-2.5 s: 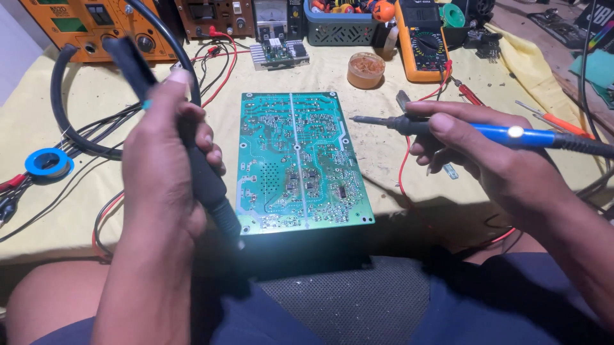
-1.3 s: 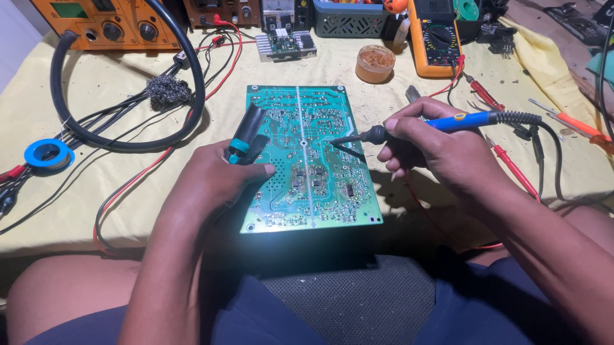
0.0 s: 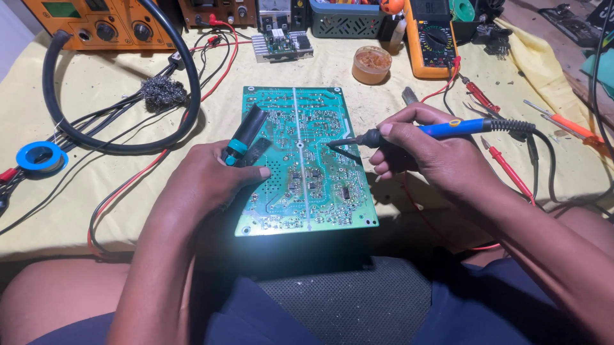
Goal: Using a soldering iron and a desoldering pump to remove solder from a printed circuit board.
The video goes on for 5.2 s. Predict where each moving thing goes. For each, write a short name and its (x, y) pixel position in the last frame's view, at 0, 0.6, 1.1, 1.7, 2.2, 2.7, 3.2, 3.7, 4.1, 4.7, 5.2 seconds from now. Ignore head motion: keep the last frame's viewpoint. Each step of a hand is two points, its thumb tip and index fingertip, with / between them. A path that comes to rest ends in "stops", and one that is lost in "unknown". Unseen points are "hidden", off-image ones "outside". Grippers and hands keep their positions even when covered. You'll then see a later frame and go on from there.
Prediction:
black and teal desoldering pump: (228, 169) (228, 167) (228, 168) (228, 168) (228, 168) (229, 168) (228, 168) (227, 171) (225, 168) (204, 50) (258, 76)
left hand: (268, 173)/(253, 175) (268, 172)/(257, 173) (267, 173)/(258, 174) (267, 172)/(257, 173) (267, 172)/(256, 174) (268, 173)/(256, 175) (266, 172)/(264, 166) (268, 172)/(258, 171) (266, 171)/(252, 170) outside (242, 40)/(250, 54)

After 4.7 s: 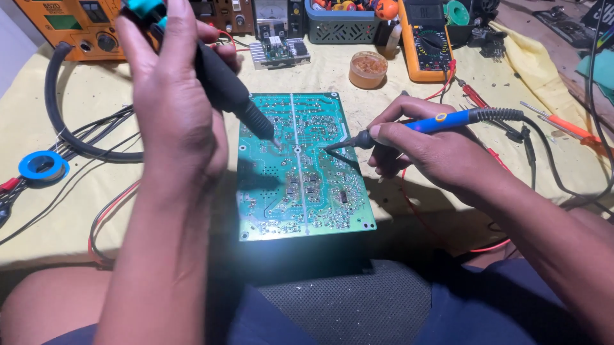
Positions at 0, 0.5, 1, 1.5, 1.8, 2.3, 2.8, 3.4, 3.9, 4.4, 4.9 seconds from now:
blue soldering iron: (418, 127) (416, 127) (416, 127) (415, 126) (448, 119) (465, 133) (469, 135) (457, 134) (436, 136) (430, 108) (421, 123)
black and teal desoldering pump: (200, 59) (253, 83) (265, 83) (282, 73) (245, 54) (245, 147) (228, 149) (217, 134) (207, 167) (221, 177) (222, 177)
left hand: (179, 2)/outside (236, 49)/(246, 62) (250, 50)/(259, 65) (276, 45)/(279, 53) (241, 20)/(244, 35) (141, 72)/(246, 149) (191, 93)/(220, 114) (193, 64)/(223, 106) (253, 151)/(234, 152) (267, 180)/(254, 171) (266, 179)/(257, 161)
right hand: (374, 130)/(374, 141) (370, 129)/(373, 140) (370, 129)/(373, 140) (369, 129)/(374, 138) (401, 114)/(399, 120) (419, 124)/(419, 128) (421, 125)/(423, 130) (412, 122)/(396, 113) (391, 135)/(379, 136) (388, 113)/(376, 118) (376, 126)/(363, 132)

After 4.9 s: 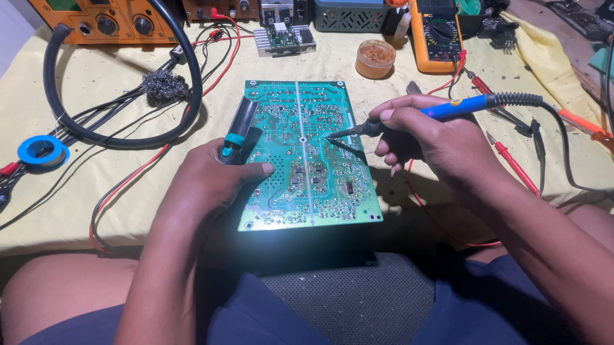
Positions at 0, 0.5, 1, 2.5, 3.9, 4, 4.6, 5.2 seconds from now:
blue soldering iron: (432, 113) (428, 116) (422, 101) (423, 91) (415, 84) stops
left hand: (270, 168)/(261, 150) (269, 168)/(261, 154) (270, 169)/(259, 166) (270, 169)/(259, 169) (270, 169)/(246, 177) (270, 170)/(248, 176) (270, 170)/(255, 175) (269, 169)/(260, 170)
right hand: (385, 115)/(371, 121) (383, 118)/(369, 126) (379, 116)/(361, 120) (379, 108)/(362, 113) (374, 105)/(356, 115) stops

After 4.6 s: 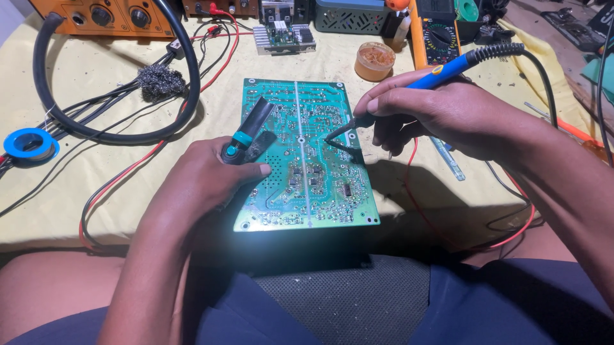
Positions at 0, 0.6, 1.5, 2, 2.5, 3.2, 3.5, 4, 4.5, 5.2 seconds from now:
blue soldering iron: (417, 86) (417, 86) (418, 91) (419, 92) (419, 92) (419, 92) (419, 93) (459, 105) (459, 116) (449, 119)
black and teal desoldering pump: (229, 159) (228, 162) (213, 53) (258, 66) (262, 66) (275, 66) (284, 64) (225, 59) (228, 109) (226, 123)
left hand: (267, 169)/(252, 174) (266, 168)/(257, 169) (193, 5)/outside (246, 34)/(251, 39) (248, 29)/(254, 36) (262, 33)/(265, 35) (278, 31)/(280, 41) (232, 39)/(234, 25) (146, 15)/(214, 78) (193, 56)/(224, 81)
right hand: (374, 106)/(357, 115) (376, 107)/(356, 116) (380, 109)/(359, 116) (376, 110)/(357, 121) (377, 110)/(356, 119) (377, 110)/(357, 119) (374, 110)/(358, 120) (413, 108)/(393, 113) (411, 119)/(410, 124) (402, 122)/(402, 128)

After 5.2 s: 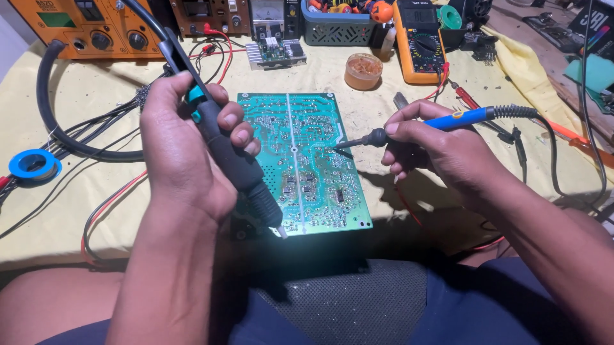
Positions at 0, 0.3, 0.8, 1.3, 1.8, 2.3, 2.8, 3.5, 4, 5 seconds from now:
blue soldering iron: (433, 124) (430, 124) (426, 119) (420, 108) (419, 111) (416, 107) (419, 109) (418, 109) (419, 109) (446, 108)
black and teal desoldering pump: (219, 137) (187, 148) (213, 158) (215, 154) (216, 153) (216, 153) (188, 114) (255, 75) (273, 79) (252, 72)
left hand: (186, 76)/(215, 98) (214, 87)/(212, 105) (261, 164)/(249, 159) (260, 166)/(251, 157) (260, 165)/(250, 159) (260, 166)/(248, 161) (228, 99)/(207, 100) (237, 42)/(245, 55) (260, 47)/(265, 57) (248, 27)/(247, 38)
right hand: (389, 129)/(389, 134) (387, 128)/(388, 132) (382, 127)/(388, 132) (378, 120)/(382, 125) (376, 125)/(382, 128) (374, 123)/(378, 130) (375, 125)/(379, 132) (375, 124)/(380, 131) (374, 124)/(380, 130) (399, 111)/(405, 116)

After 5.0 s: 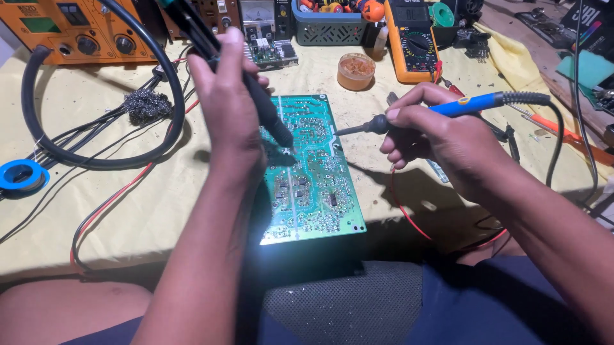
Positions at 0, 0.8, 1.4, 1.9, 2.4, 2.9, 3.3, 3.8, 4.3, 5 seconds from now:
blue soldering iron: (437, 110) (452, 122) (446, 122) (445, 122) (435, 117) (423, 116) (423, 119) (427, 115) stops
black and teal desoldering pump: (240, 77) (221, 148) (216, 149) (223, 150) (212, 132) (209, 139) stops
left hand: (233, 32)/(233, 43) (175, 88)/(219, 119) (170, 97)/(208, 112) (197, 87)/(231, 111) (253, 119)/(222, 136) (258, 128)/(237, 120) (253, 130)/(241, 114) (251, 130)/(239, 109) stops
right hand: (390, 114)/(397, 118) (404, 121)/(407, 127) (398, 121)/(404, 128) (399, 124)/(400, 129) (388, 123)/(392, 129) (379, 124)/(382, 128) (378, 124)/(381, 129) (382, 120)/(387, 123) (379, 118)/(385, 121) (384, 113)/(387, 109)

